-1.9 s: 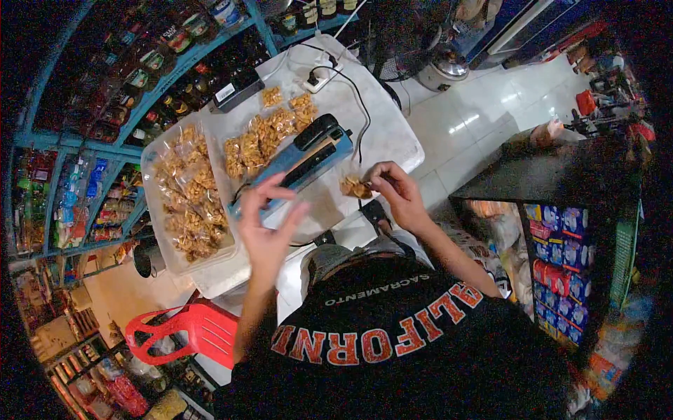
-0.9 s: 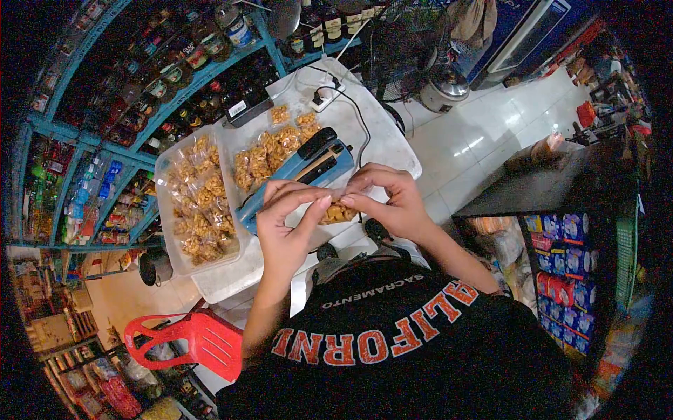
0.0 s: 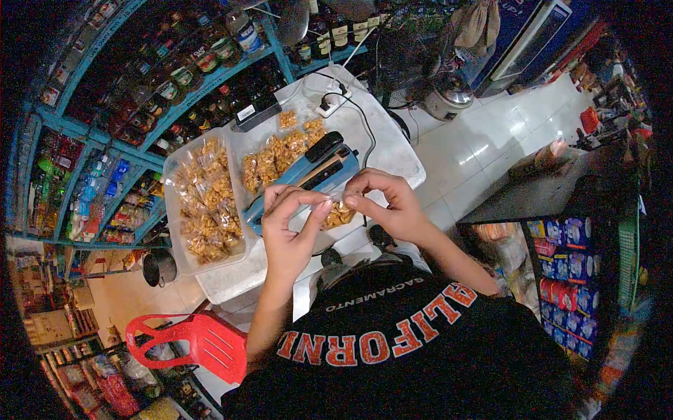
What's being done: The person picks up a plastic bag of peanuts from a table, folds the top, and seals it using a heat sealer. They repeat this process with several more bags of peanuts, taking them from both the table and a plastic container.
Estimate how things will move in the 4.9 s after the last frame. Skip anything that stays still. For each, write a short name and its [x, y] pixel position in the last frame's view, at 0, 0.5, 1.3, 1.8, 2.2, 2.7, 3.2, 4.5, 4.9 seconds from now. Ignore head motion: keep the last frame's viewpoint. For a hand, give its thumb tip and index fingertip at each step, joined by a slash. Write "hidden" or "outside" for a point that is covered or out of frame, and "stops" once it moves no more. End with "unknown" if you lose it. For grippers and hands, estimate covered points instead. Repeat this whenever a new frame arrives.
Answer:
small clear bag of peanuts: [336, 213] [335, 205] [326, 185] [322, 184] [324, 183] [324, 186] stops
blue heat sealer: [303, 176] [303, 176] [303, 176] [303, 176] [303, 176] [298, 182] [299, 183] [290, 192] [287, 191]
left hand: [327, 205]/[324, 200] [301, 194]/[297, 186] [296, 168]/[301, 165] [299, 169]/[300, 167] [300, 168]/[299, 165] [295, 169]/[296, 165] [297, 170]/[297, 167] [317, 147]/[310, 157] [322, 151]/[311, 157]
right hand: [349, 203]/[346, 196] [346, 192]/[343, 191] [328, 173]/[332, 176] [331, 165]/[340, 164] [320, 110]/[328, 96] [315, 128]/[318, 116] [318, 128]/[321, 120] [319, 136]/[330, 140] [323, 144]/[330, 147]

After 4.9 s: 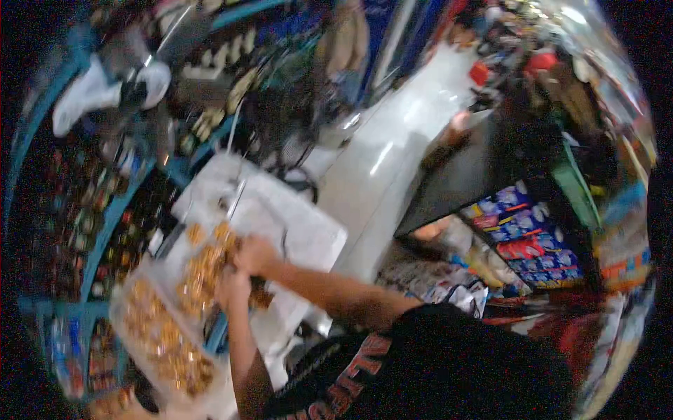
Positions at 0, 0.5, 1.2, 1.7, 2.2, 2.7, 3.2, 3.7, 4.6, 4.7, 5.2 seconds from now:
right hand: [237, 255]/[245, 253] [234, 251]/[242, 248] [236, 256]/[241, 251] [230, 247]/[234, 243] stops

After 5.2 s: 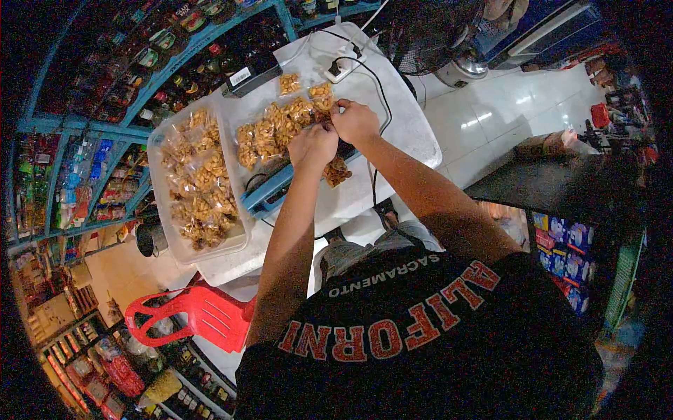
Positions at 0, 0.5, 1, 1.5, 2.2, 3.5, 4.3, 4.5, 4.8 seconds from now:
blue heat sealer: [289, 177] [290, 178] [290, 178] [291, 176] [298, 169] [296, 173] [293, 173] [303, 167] [307, 174]
left hand: [328, 127]/[320, 135] [327, 127]/[319, 135] [327, 126]/[320, 135] [328, 124]/[321, 135] [327, 126]/[314, 132] [328, 125]/[318, 134] [330, 122]/[318, 130] [330, 120]/[319, 126] [350, 132]/[335, 122]
right hand: [335, 107]/[339, 107] [334, 107]/[339, 108] [335, 107]/[340, 108] [335, 108]/[340, 108] [337, 110]/[344, 114] [335, 110]/[340, 110] [361, 112]/[372, 99] [370, 169]/[371, 163] [342, 183]/[338, 183]

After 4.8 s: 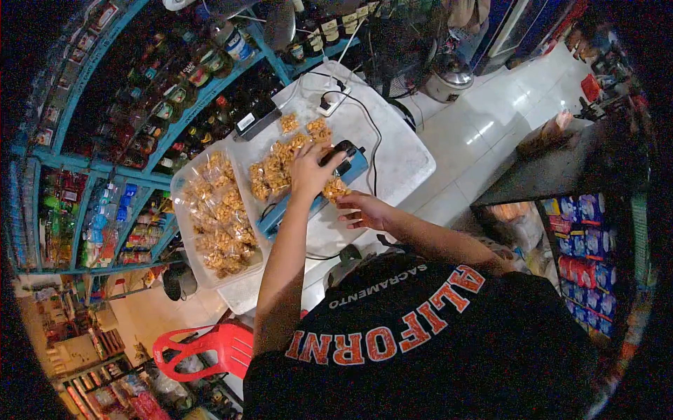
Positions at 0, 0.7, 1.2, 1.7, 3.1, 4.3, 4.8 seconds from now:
small clear bag of peanuts: [335, 190] [329, 189] [331, 183] [329, 181] [294, 151] hidden hidden
left hand: [338, 152]/[326, 146] [328, 157]/[318, 144] [299, 174]/[303, 171] [304, 173]/[308, 170] [271, 147]/[266, 144] [213, 247]/[208, 243] [227, 234]/[223, 234]
right hand: [340, 198]/[339, 200] [329, 187]/[331, 188] [330, 188]/[336, 180] [329, 188]/[335, 180] [391, 188]/[384, 165] [346, 214]/[339, 201] [342, 222]/[335, 208]

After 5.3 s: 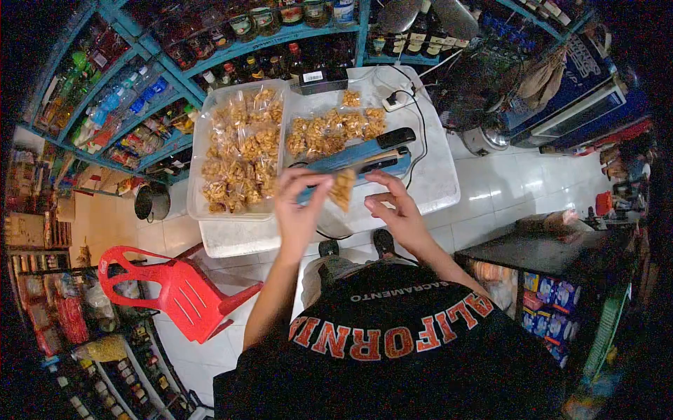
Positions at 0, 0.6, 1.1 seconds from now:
small clear bag of peanuts: [343, 189] [400, 197] [399, 190]
left hand: [327, 184]/[322, 178] [398, 187]/[393, 184] [397, 180]/[384, 174]
right hand: [369, 203]/[370, 179] [408, 193]/[412, 178] [406, 195]/[416, 177]

